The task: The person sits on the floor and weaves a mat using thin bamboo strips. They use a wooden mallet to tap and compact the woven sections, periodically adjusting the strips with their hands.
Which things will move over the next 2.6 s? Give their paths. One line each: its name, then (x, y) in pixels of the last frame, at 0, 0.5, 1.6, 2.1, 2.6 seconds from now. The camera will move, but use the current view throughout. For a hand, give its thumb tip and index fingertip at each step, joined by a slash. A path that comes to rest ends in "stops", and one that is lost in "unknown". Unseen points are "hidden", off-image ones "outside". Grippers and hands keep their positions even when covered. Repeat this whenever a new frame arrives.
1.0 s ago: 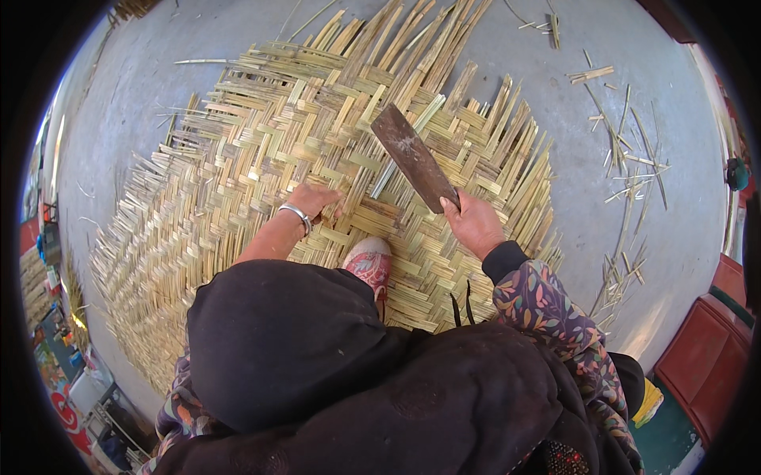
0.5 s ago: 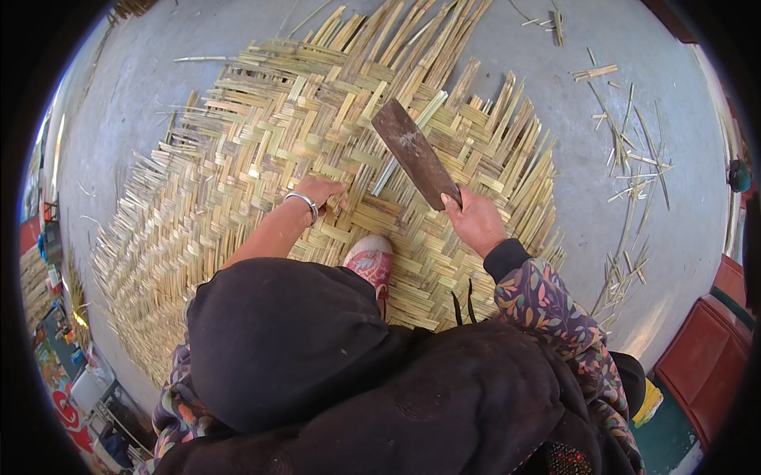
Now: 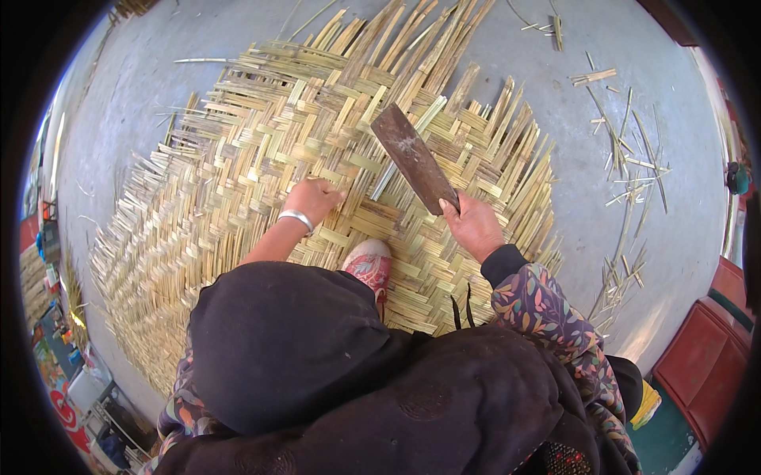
rusty brown flat cleaver: (415, 160) (415, 160) (437, 193) stops
left hand: (343, 195)/(330, 201) (333, 193)/(327, 193) (376, 119)/(359, 116) (382, 112)/(363, 103) (378, 105)/(360, 105)
right hand: (442, 203)/(450, 201) (441, 203)/(449, 202) (484, 229)/(491, 226) stops

